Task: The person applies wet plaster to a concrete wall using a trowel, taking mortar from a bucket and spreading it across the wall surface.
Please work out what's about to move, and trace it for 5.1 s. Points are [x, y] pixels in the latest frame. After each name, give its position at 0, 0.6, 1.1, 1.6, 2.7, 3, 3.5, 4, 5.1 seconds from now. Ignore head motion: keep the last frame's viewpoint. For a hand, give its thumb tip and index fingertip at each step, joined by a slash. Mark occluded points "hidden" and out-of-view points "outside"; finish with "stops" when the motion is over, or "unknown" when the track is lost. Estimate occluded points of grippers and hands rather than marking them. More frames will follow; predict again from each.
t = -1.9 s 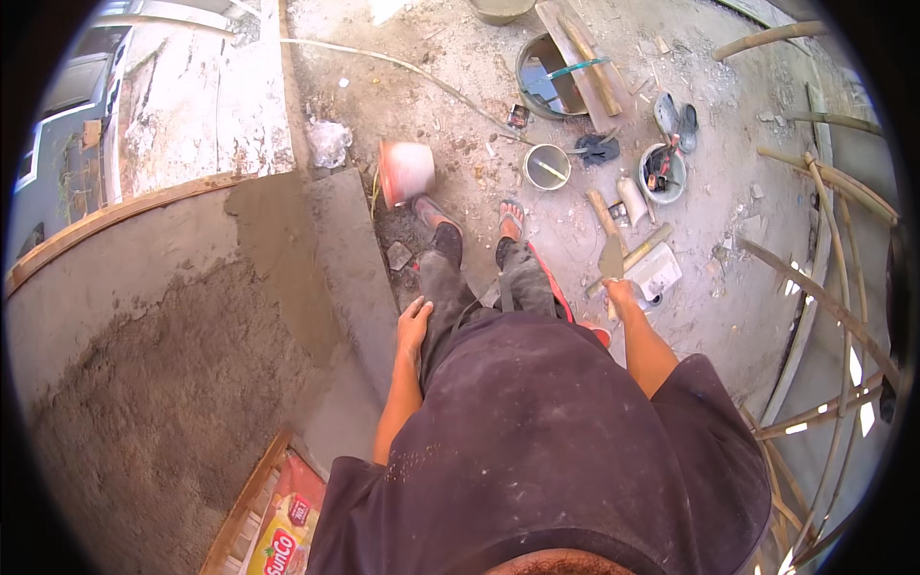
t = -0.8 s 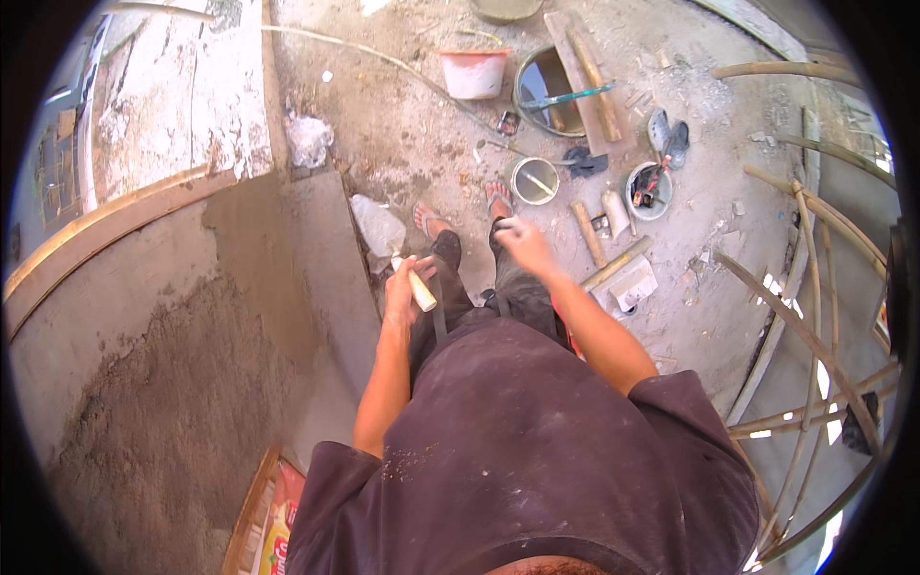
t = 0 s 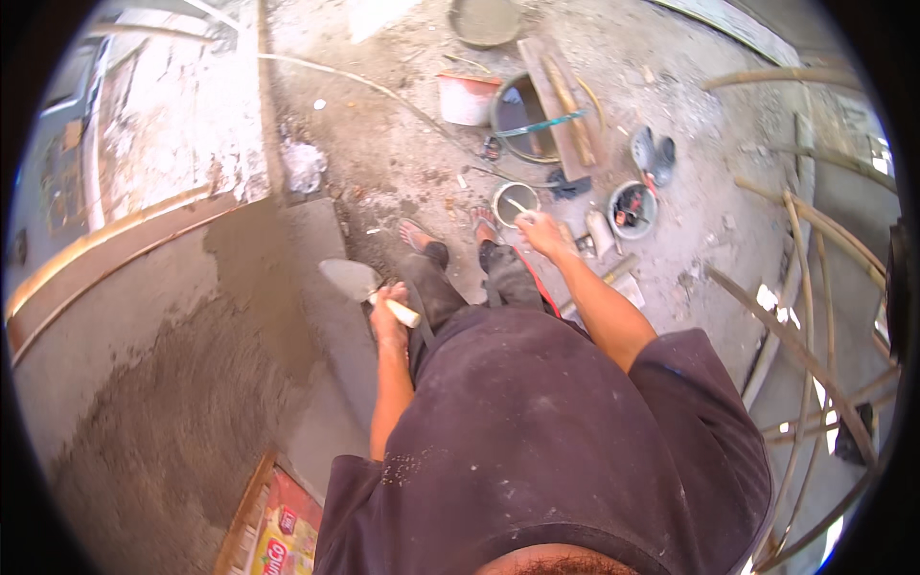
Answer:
pointed trowel with wooden handle: [365, 290] [335, 289] [332, 248] [351, 251] [458, 277] [560, 290] [605, 282] [400, 363] [454, 219]
gray mortar bucket with wire handle: [486, 20] [486, 20] [486, 20] [509, 28] [367, 78] [368, 160] [378, 224] stops
left hand: [384, 289]/[400, 285] [342, 278]/[364, 276] [342, 243]/[362, 242] [364, 243]/[384, 250] [460, 266]/[475, 255] [554, 278]/[560, 271] [598, 281]/[592, 264] [405, 358]/[415, 337] [410, 414]/[411, 414]
right hand: [517, 222]/[516, 223] [515, 113]/[514, 116] [489, 7]/[498, 9] outside [382, 80]/[396, 72] [377, 157]/[386, 143] [384, 241]/[374, 237] [402, 356]/[413, 343] [477, 245]/[483, 226]

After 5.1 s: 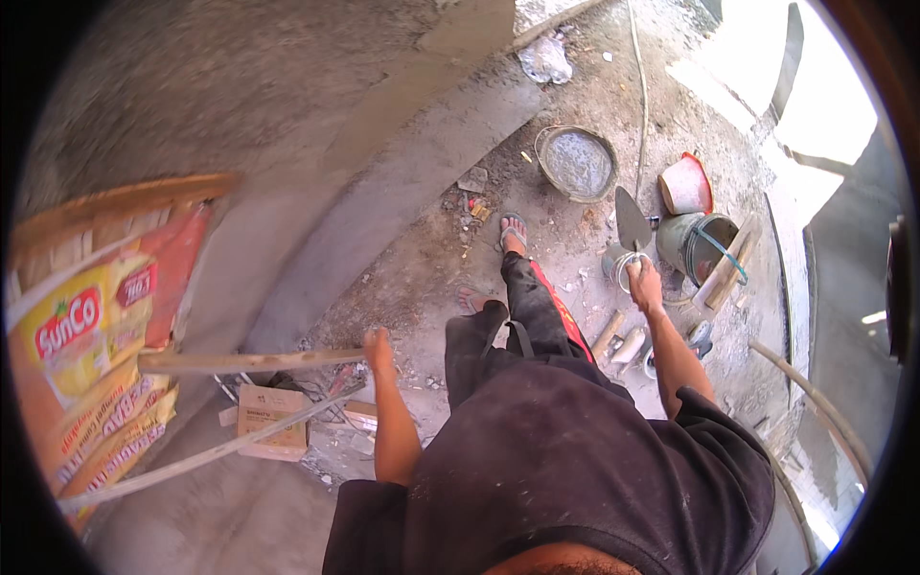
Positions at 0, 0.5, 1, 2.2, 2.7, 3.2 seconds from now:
pointed trowel with wooden handle: [634, 233] [593, 178] [574, 173] [615, 48] [594, 146] [588, 181]
left hand: [380, 327]/[371, 327] [268, 169]/[231, 174] [246, 140]/[208, 144] [268, 57]/[223, 65] [234, 83]/[194, 91] [257, 68]/[205, 69]
right hand: [630, 267]/[641, 260] [600, 195]/[602, 192] [581, 185]/[581, 191] [569, 22]/[574, 25] [596, 175]/[605, 167] [591, 202]/[588, 206]

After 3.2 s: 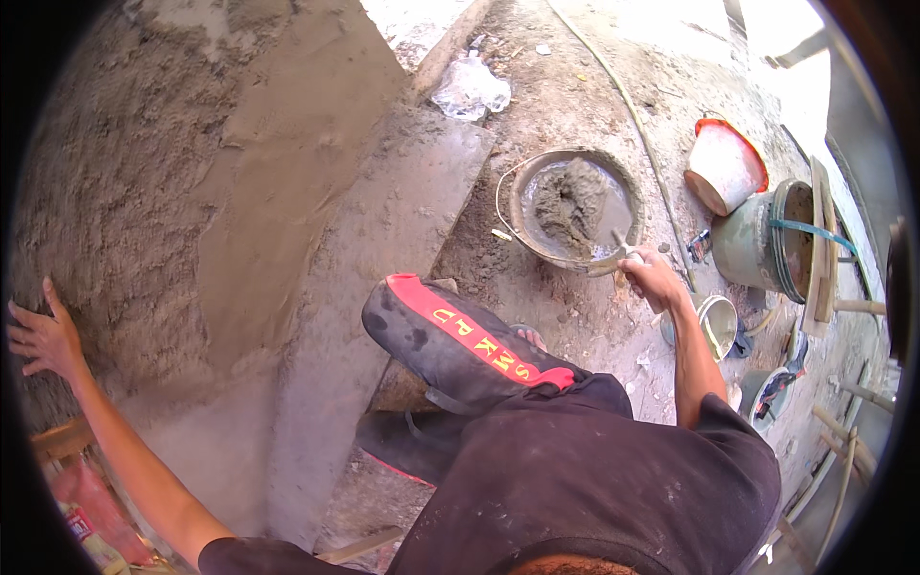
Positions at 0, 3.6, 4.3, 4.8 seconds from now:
pointed trowel with wooden handle: [601, 230] [585, 210] [310, 50] [351, 70]
right hand: [620, 261]/[618, 269] [591, 243]/[598, 252] [315, 50]/[322, 45] [359, 79]/[343, 94]

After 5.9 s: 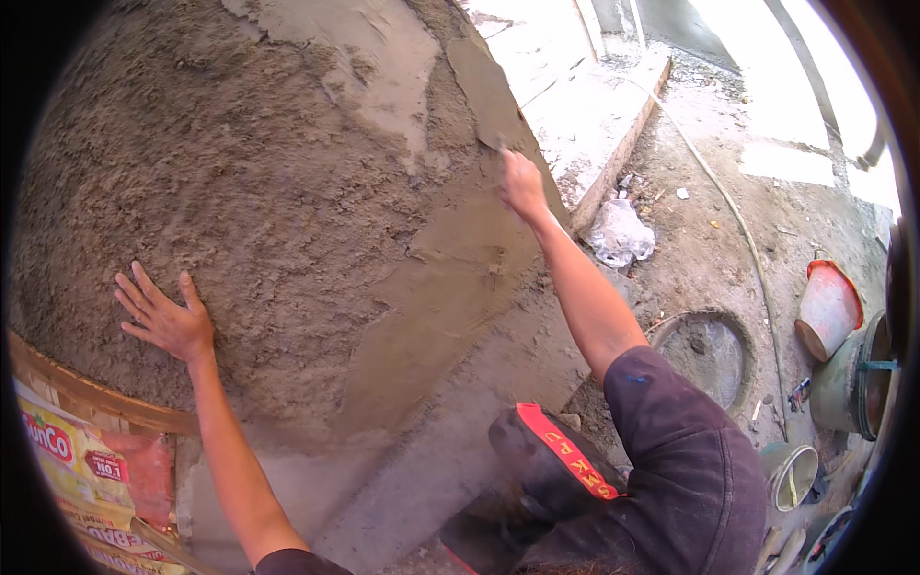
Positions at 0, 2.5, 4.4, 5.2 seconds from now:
pointed trowel with wooden handle: [496, 129] [706, 369] [687, 351] [385, 372]
right hand: [500, 156]/[501, 163] [697, 399]/[699, 408] [685, 385]/[687, 391] [420, 408]/[419, 390]

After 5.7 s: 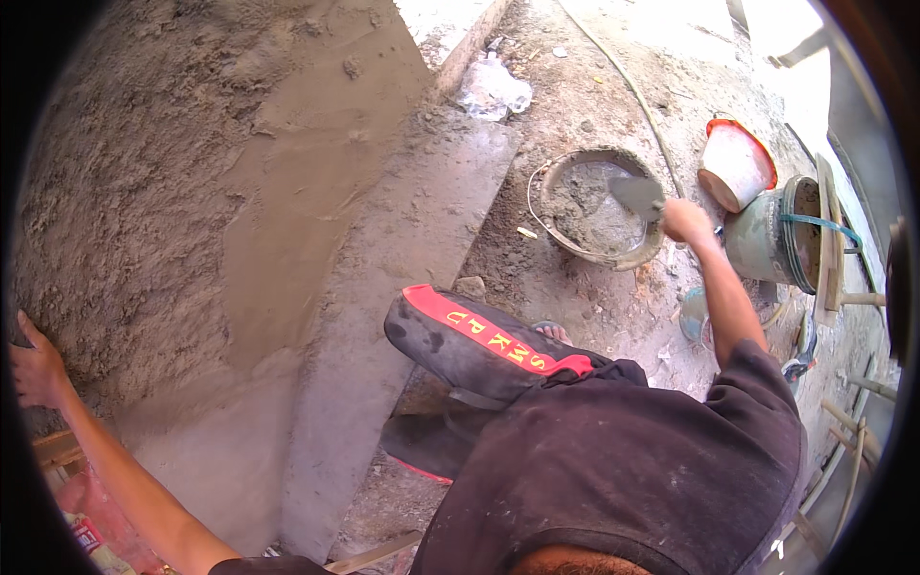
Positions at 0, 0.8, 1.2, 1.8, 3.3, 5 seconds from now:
pointed trowel with wooden handle: [644, 201] [622, 84] [257, 158] [368, 18] outside [619, 178]
right hand: [658, 220]/[665, 216] [574, 117]/[573, 121] [290, 184]/[298, 157] [375, 39]/[378, 51] [342, 0]/[349, 16] [640, 191]/[642, 191]

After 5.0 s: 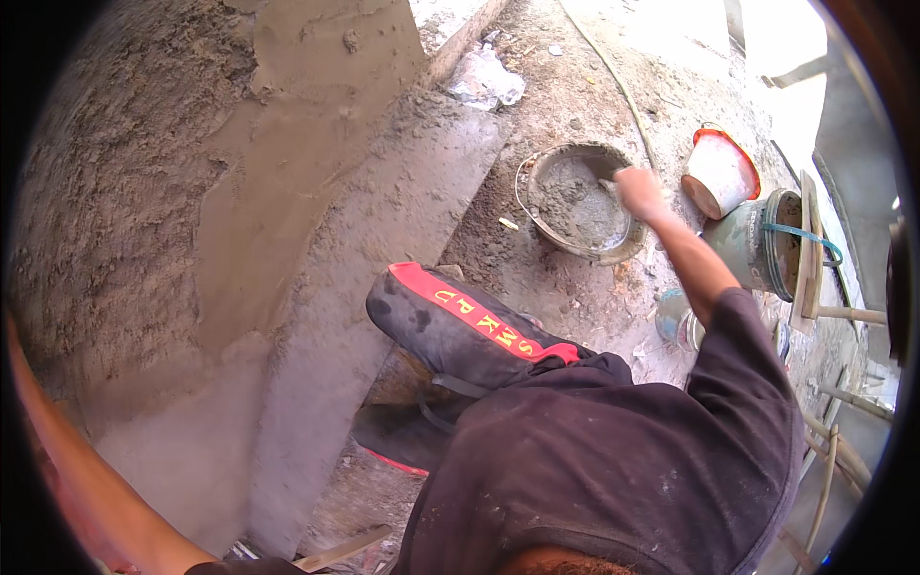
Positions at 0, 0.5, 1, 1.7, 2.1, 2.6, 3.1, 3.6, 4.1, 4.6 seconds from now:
pointed trowel with wooden handle: [604, 175] [572, 227] [588, 192] outside [259, 50] outside outside hidden outside outside
right hand: [625, 189]/[626, 190] [589, 239]/[597, 243] [588, 221]/[589, 231] outside [273, 101]/[283, 81] outside outside unknown

